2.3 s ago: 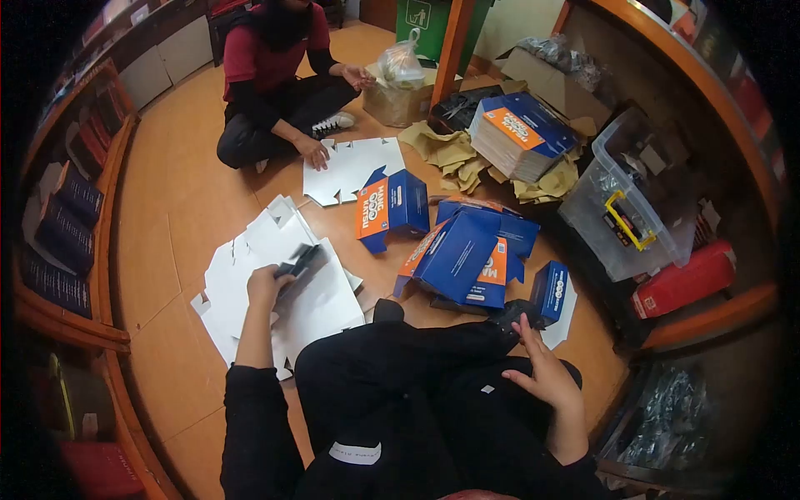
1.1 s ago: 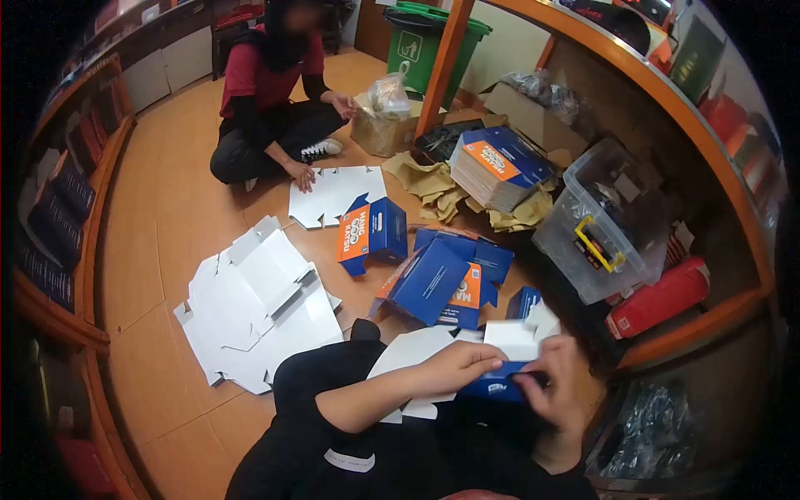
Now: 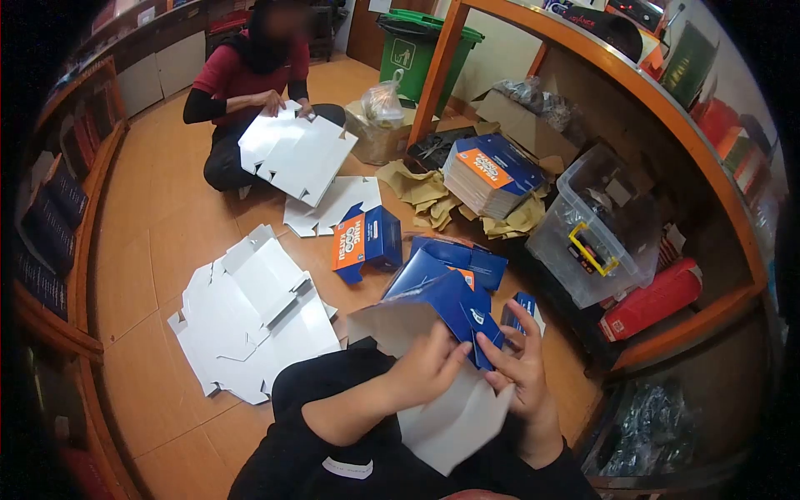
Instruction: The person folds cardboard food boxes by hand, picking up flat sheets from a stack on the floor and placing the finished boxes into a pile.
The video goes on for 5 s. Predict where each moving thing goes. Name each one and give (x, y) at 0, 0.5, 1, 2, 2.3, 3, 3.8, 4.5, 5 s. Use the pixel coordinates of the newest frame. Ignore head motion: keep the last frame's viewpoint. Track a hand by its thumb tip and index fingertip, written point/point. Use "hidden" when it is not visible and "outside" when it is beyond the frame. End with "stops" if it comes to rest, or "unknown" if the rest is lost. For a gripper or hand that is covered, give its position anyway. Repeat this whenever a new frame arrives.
blue and orange cardboard food box: (444, 344) (437, 309) (459, 370) (470, 383) (473, 372) (446, 330) (500, 311) (464, 256) (464, 256)
blue and orange cardboard food box: (254, 297) (254, 297) (254, 297) (254, 297) (254, 297) (254, 297) (254, 297) (267, 299) (320, 255)
left hand: (468, 348)/(464, 316) (387, 260)/(401, 246) (487, 390)/(499, 379) (490, 369)/(498, 363) (485, 361)/(492, 356) (468, 329)/(460, 304) (406, 394)/(421, 387) (271, 314)/(269, 313) (312, 240)/(312, 229)
right hand: (486, 371)/(480, 338) (469, 398)/(492, 368) (490, 355)/(491, 356) (503, 383)/(512, 361) (498, 373)/(506, 358) (488, 363)/(495, 327) (549, 331)/(566, 300) (519, 372)/(527, 337) (541, 377)/(558, 340)

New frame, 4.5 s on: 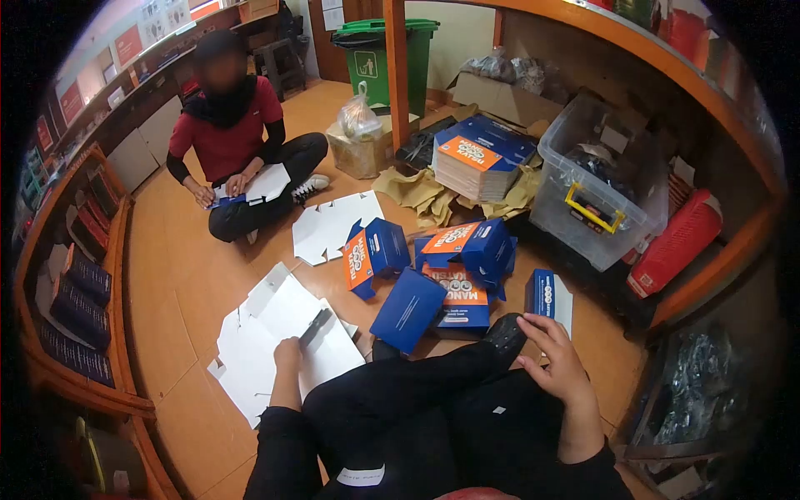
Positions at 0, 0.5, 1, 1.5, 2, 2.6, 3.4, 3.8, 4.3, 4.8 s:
blue and orange cardboard food box: (290, 331) (304, 286) (497, 415) (459, 393) (467, 375) (435, 347) (421, 322) (457, 367) (499, 360) (497, 378)
left hand: (297, 344)/(295, 343) (293, 274)/(293, 264) (503, 406)/(507, 403) (486, 374)/(498, 378) (472, 347)/(483, 342) (456, 344)/(446, 314) (366, 283)/(392, 269) (452, 404)/(465, 401) (478, 377)/(495, 330) (493, 379)/(495, 369)
right hand: (523, 360)/(523, 322) (544, 363)/(555, 320) (534, 433)/(535, 355) (487, 413)/(482, 393) (491, 384)/(501, 347) (473, 365)/(467, 327) (473, 397)/(461, 377) (494, 343)/(495, 333) (511, 344)/(519, 329) (516, 388)/(521, 364)

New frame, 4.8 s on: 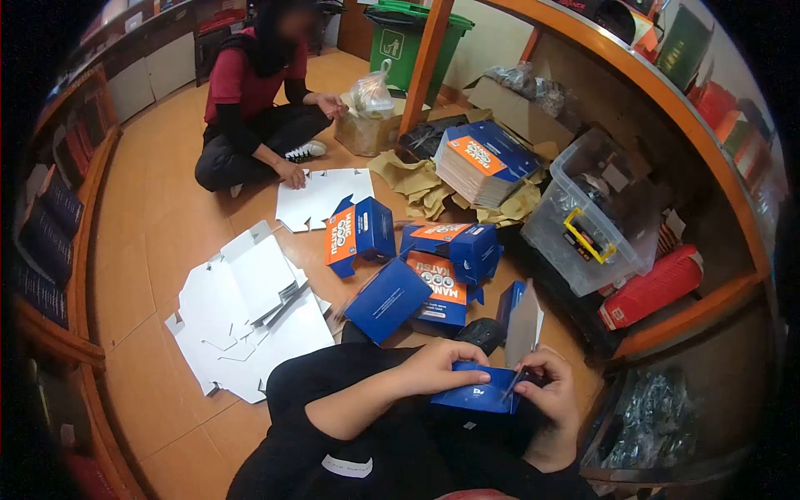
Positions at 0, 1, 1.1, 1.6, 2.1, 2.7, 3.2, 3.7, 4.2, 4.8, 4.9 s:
blue and orange cardboard food box: (488, 379) (491, 358) (491, 358) (479, 318) (457, 325) (495, 270) (463, 254) stops
blue and orange cardboard food box: (245, 291) (245, 291) (245, 291) (245, 291) (245, 291) (245, 291) (248, 290) (251, 276) (493, 352) (474, 393) (475, 401)
left hand: (485, 379)/(486, 370) (479, 361)/(477, 359) (480, 359)/(477, 359) (456, 321)/(463, 303) (463, 329)/(469, 314) (409, 368)/(434, 348) (268, 315)/(266, 313) (242, 265)/(239, 267) (495, 359)/(498, 349) (493, 377)/(505, 379) (488, 382)/(503, 380)
right hand: (510, 391)/(516, 368) (499, 363)/(512, 351) (499, 361)/(514, 352) (474, 376)/(489, 344) (475, 365)/(485, 330) (503, 323)/(555, 286) (540, 353)/(592, 322) (561, 360)/(607, 332) (544, 374)/(560, 346) (505, 389)/(516, 372) (494, 401)/(498, 373)

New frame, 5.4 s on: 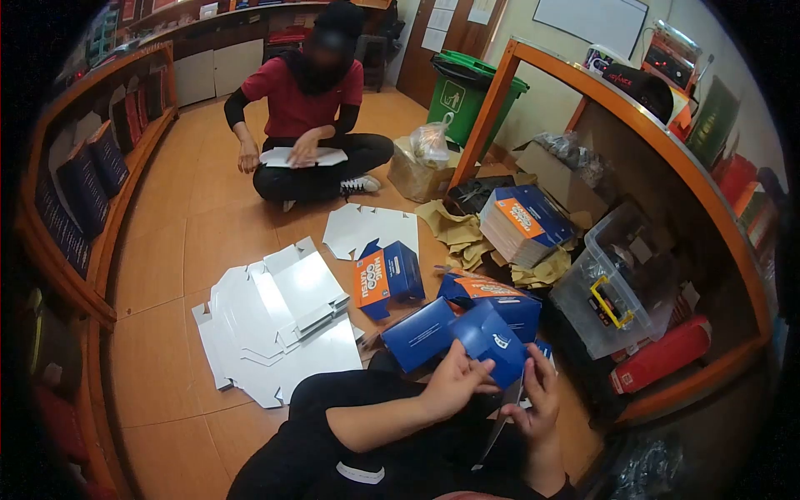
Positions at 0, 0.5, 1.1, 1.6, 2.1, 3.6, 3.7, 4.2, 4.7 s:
blue and orange cardboard food box: (490, 352) (476, 360) (474, 358) (469, 357) (485, 389) (495, 406) (495, 400) (480, 357) (517, 329)
left hand: (490, 362)/(485, 337) (495, 373)/(498, 349) (491, 404)/(511, 378) (453, 309)/(457, 283) (506, 413)/(506, 404) (500, 398)/(510, 397) (497, 385)/(509, 384) (496, 367)/(494, 344) (489, 409)/(519, 369)
right hand: (501, 406)/(520, 359) (507, 399)/(506, 370) (500, 403)/(576, 339) (518, 413)/(550, 369) (515, 382)/(522, 384) (507, 416)/(509, 391) (504, 413)/(509, 384) (521, 390)/(517, 365) (529, 361)/(555, 335)

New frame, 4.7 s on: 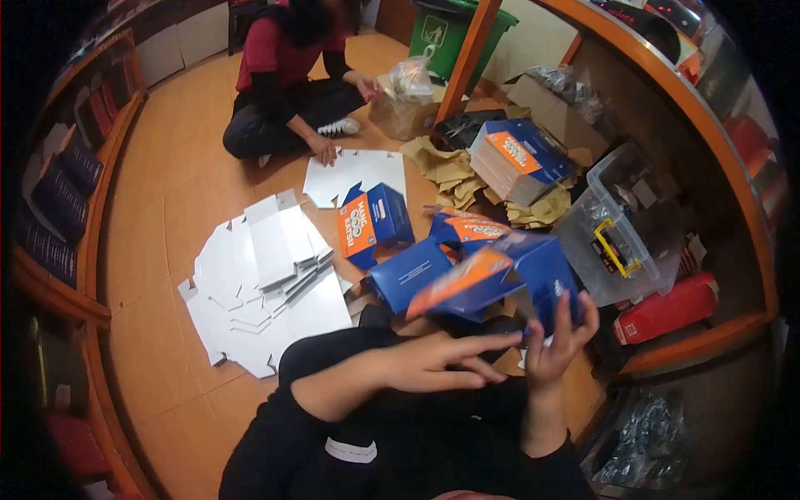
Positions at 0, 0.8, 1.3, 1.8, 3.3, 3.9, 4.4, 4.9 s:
blue and orange cardboard food box: (515, 281) (479, 244) stops
blue and orange cardboard food box: (260, 250) (256, 258) (496, 298) (525, 403) (484, 313) (492, 337) (490, 371) (498, 367)
left hand: (483, 385)/(518, 335) (275, 269)/(271, 269) (461, 347)/(462, 335) (506, 385)/(500, 396) (494, 369)/(512, 335) (496, 354)/(518, 329) (516, 358)/(517, 349) (520, 364)/(519, 326)
right hand: (530, 321)/(561, 292) (555, 348)/(587, 316) (515, 380)/(559, 337) (520, 426)/(529, 411) (500, 368)/(561, 289) (555, 348)/(562, 316) (531, 341)/(535, 342) (527, 349)/(533, 328)

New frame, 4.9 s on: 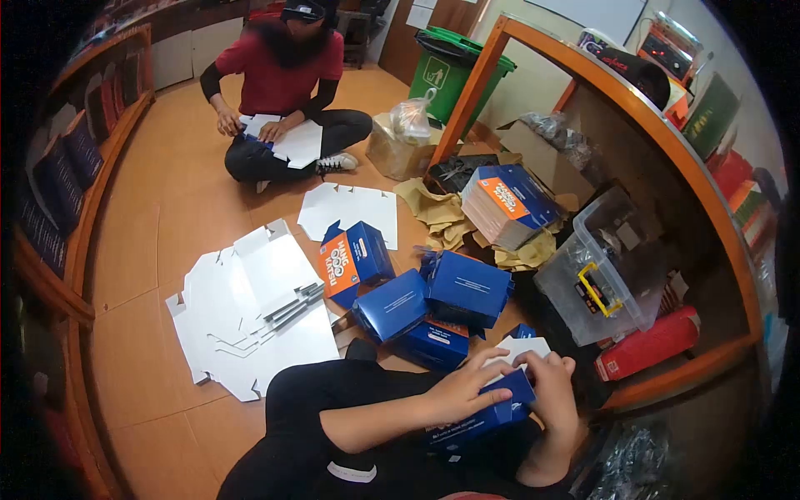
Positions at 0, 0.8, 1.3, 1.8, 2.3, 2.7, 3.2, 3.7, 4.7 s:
blue and orange cardboard food box: (485, 400) (505, 395) (492, 397) (486, 341) (451, 364) (499, 273) (519, 278) stops
blue and orange cardboard food box: (252, 287) (252, 287) (252, 287) (252, 287) (252, 287) (252, 287) (258, 288) (257, 288) (544, 440)
left hand: (506, 397)/(506, 362) (502, 398)/(493, 398) (496, 391)/(503, 396) (480, 347)/(482, 332) (484, 378)/(491, 358) (393, 356)/(413, 336) (285, 317)/(282, 309) (278, 312)/(276, 313) (529, 422)/(522, 432)
right hand: (513, 383)/(519, 364) (532, 423)/(541, 400) (494, 408)/(504, 387) (473, 402)/(503, 353) (497, 386)/(510, 345) (515, 358)/(550, 323) (519, 388)/(549, 346) (531, 399)/(562, 360) (543, 462)/(565, 435)

